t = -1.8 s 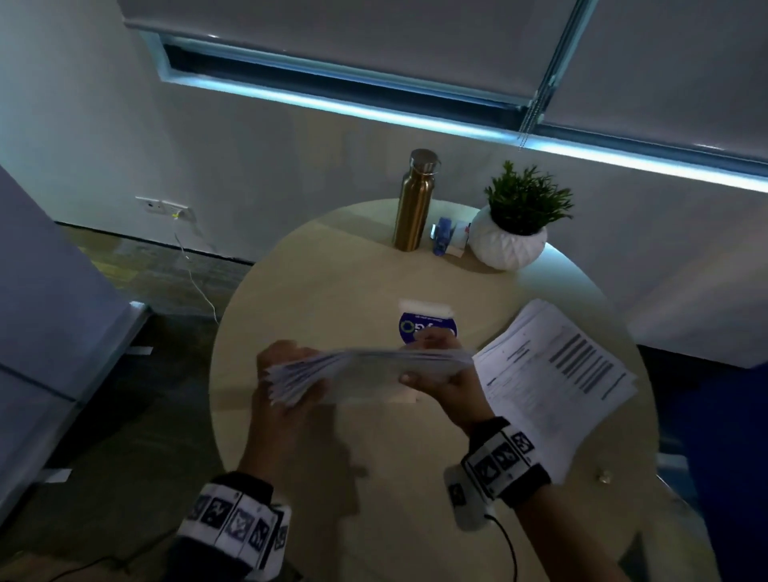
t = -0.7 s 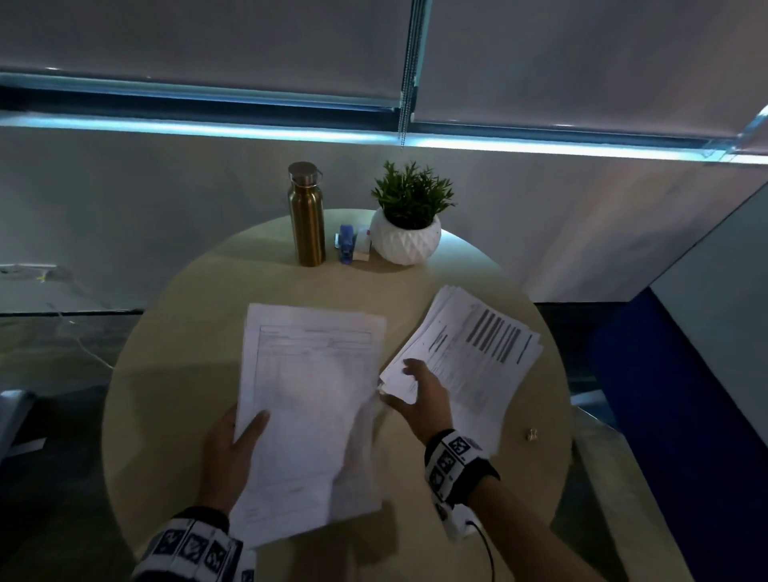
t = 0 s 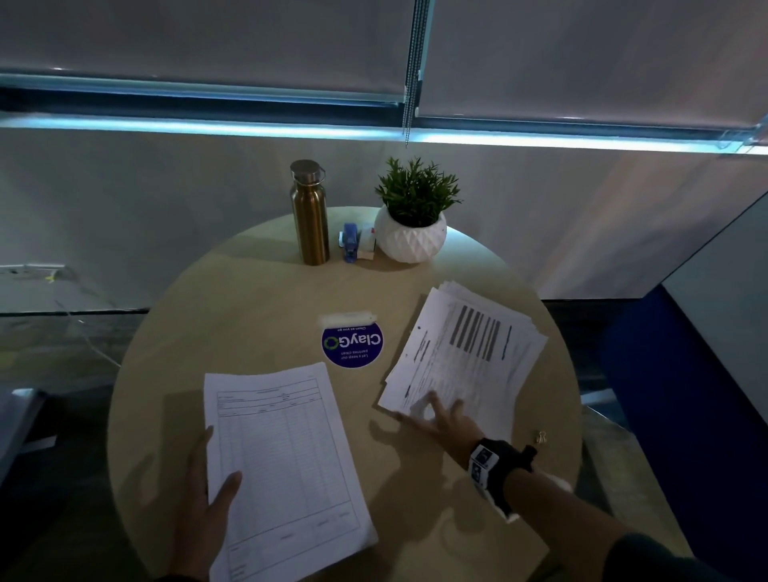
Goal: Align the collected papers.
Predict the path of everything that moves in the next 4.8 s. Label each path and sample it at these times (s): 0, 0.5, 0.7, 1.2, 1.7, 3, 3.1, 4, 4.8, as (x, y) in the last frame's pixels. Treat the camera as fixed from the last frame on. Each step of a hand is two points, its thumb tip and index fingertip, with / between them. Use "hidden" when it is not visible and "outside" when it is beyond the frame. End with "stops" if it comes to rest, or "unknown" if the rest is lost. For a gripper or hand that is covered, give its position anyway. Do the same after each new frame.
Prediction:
paper stack with blank table form: (286, 474) (282, 490) (282, 490) (282, 490) hidden hidden hidden hidden hidden
paper stack with dark printed bars: (462, 360) (469, 354) (471, 355) (336, 476) (317, 480) (329, 359) (329, 358) (355, 486) (361, 390)
left hand: (245, 468)/(218, 429) (242, 486)/(221, 450) (238, 492)/(240, 465) (293, 495)/(275, 479) (287, 469)/(250, 450) (266, 313)/(255, 309) (270, 312)/(263, 305) (299, 506)/(286, 481) (279, 387)/(285, 376)
right hand: (437, 472)/(414, 384) (440, 422)/(428, 408) (437, 408)/(422, 390) (346, 572)/(335, 540) (339, 465)/(367, 430) (354, 340)/(371, 317) (355, 339)/(369, 317) (428, 506)/(441, 496) (415, 390)/(425, 375)

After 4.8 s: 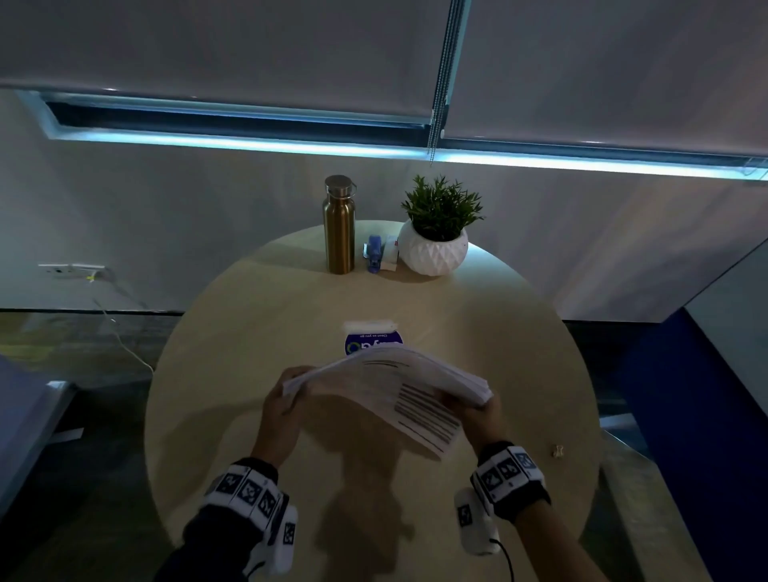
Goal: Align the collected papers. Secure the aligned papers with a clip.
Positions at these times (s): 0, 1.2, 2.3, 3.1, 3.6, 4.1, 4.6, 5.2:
paper stack with dark printed bars: (386, 390) (382, 387) (377, 383) (369, 444) stops
small gold binder clip: (557, 451) (557, 451) (557, 451) (557, 451) (577, 454) hidden hidden hidden
left hand: (309, 383)/(316, 372) (297, 354)/(304, 359) (299, 381)/(282, 358) (298, 457)/(287, 432) (350, 504)/(353, 468) (354, 492)/(349, 464) (353, 395)/(359, 371) (354, 396)/(359, 381)
right hand: (437, 393)/(447, 379) (438, 392)/(449, 369) (422, 396)/(434, 387) (447, 436)/(455, 418) (562, 459)/(569, 445) (545, 449)/(550, 445) (353, 569)/(350, 570) (352, 539)/(352, 541)

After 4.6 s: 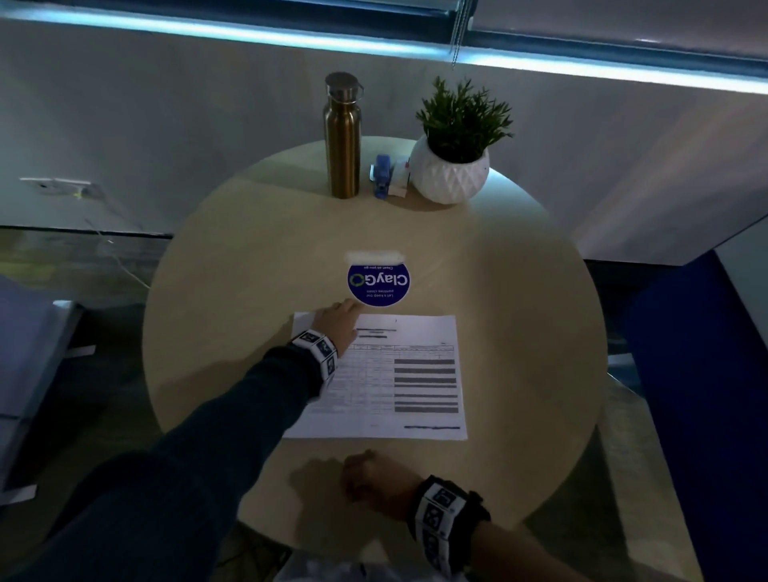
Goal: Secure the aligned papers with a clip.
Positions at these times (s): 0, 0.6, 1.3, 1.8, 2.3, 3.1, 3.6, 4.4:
paper stack with dark printed bars: (376, 376) (374, 377) (376, 380) (378, 411) (390, 432) (387, 429) (388, 425) (383, 411)
left hand: (355, 328)/(362, 304) (356, 329)/(362, 314) (354, 322)/(363, 321) (368, 344)/(372, 344) (380, 363)/(388, 362) (380, 354)/(379, 359) (384, 353)/(385, 355) (315, 503)/(334, 460)
right hand: (352, 488)/(349, 488) (352, 463)/(351, 464) (356, 460)/(354, 460) (380, 427)/(376, 431) (405, 357)/(398, 353) (395, 388)/(391, 385) (393, 363)/(397, 365) (455, 478)/(436, 445)

